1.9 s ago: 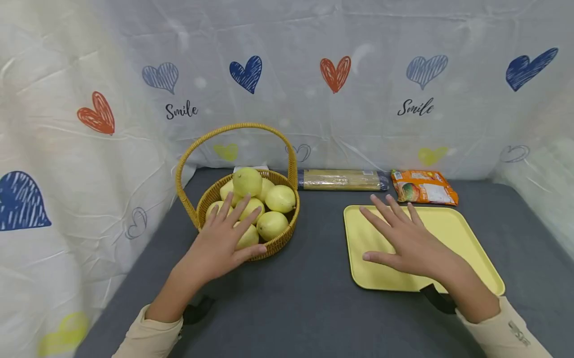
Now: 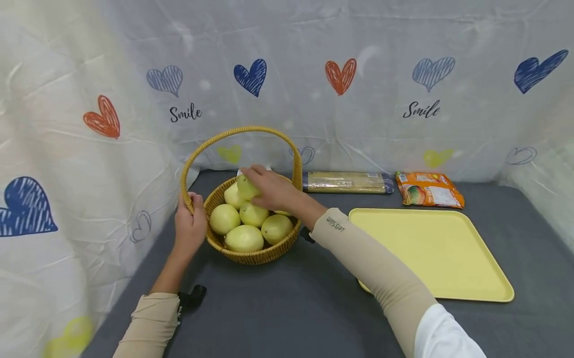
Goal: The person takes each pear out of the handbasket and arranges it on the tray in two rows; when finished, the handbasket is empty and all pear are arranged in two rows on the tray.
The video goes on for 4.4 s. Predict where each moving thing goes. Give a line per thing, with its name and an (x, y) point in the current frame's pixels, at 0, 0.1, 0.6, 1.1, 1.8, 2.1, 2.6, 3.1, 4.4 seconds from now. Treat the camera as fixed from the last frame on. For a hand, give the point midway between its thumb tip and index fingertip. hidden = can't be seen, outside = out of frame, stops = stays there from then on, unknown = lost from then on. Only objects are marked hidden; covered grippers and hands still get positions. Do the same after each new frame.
pale yellow-green pear: (250, 186) (250, 186) (258, 186) (289, 198) (362, 203) (375, 205) (368, 212) stops
right hand: (243, 186) (243, 185) (249, 183) (280, 195) (357, 202) (370, 204) (364, 211) (354, 206) (276, 210)

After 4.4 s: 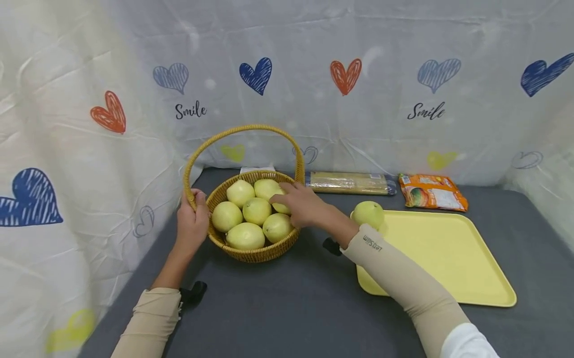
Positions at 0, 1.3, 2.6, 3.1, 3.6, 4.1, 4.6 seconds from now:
pale yellow-green pear: (283, 201) (268, 199) (275, 195) (303, 193) (344, 184) (381, 186) (401, 196)
right hand: (279, 208) (267, 191) (269, 190) (298, 189) (339, 181) (376, 182) (396, 193)

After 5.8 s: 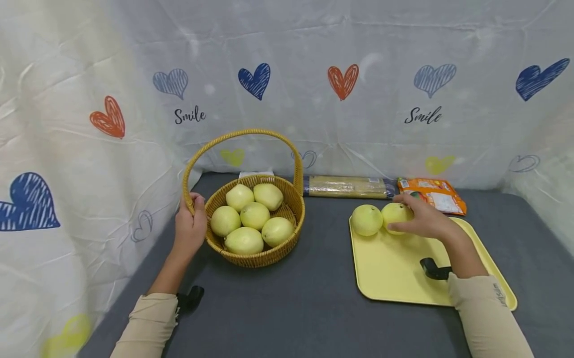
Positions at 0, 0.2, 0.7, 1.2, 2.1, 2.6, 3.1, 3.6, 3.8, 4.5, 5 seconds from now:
pale yellow-green pear: (277, 231) (277, 231) (277, 231) (277, 231) (274, 231) (271, 232) (275, 222) (283, 224) (291, 223) (342, 214) (402, 210)
right hand: (388, 212) (385, 211) (350, 211) (282, 226) (266, 233) (263, 229) (270, 217) (280, 218) (287, 219) (342, 207) (401, 204)

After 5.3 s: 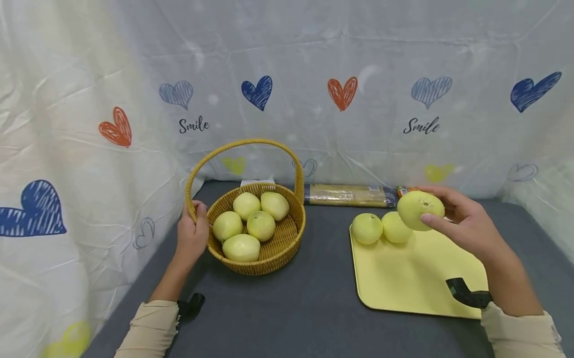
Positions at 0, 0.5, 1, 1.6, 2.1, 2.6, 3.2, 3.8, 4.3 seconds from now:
pale yellow-green pear: (421, 210) (440, 212) (433, 227) (428, 229) stops
right hand: (420, 205) (440, 204) (434, 218) (430, 218) (428, 213) (360, 203) (258, 223) (255, 220) (256, 218)

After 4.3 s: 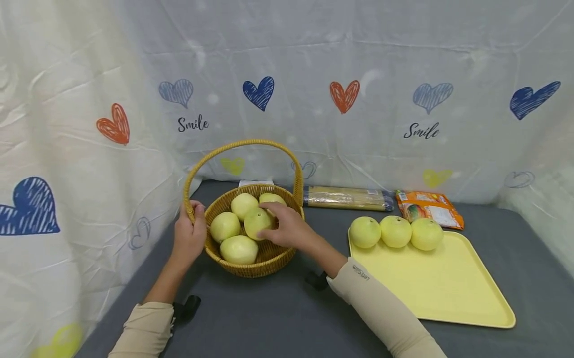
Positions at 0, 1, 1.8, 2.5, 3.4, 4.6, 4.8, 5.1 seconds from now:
pale yellow-green pear: (259, 224) (275, 227) (299, 226) (328, 224) (379, 223) (465, 221) (462, 227) (459, 236)
right hand: (255, 220) (273, 224) (300, 223) (327, 220) (380, 219) (474, 213) (470, 218) (462, 228)

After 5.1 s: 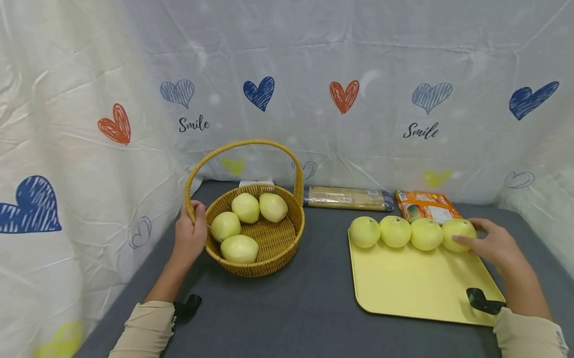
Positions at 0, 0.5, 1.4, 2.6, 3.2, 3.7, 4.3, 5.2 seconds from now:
pale yellow-green pear: (239, 250) (239, 250) (239, 250) (245, 246) (248, 239) (254, 225) (280, 221) (320, 238)
right hand: (462, 228) (461, 225) (336, 214) (245, 248) (246, 241) (252, 224) (277, 221) (313, 238)

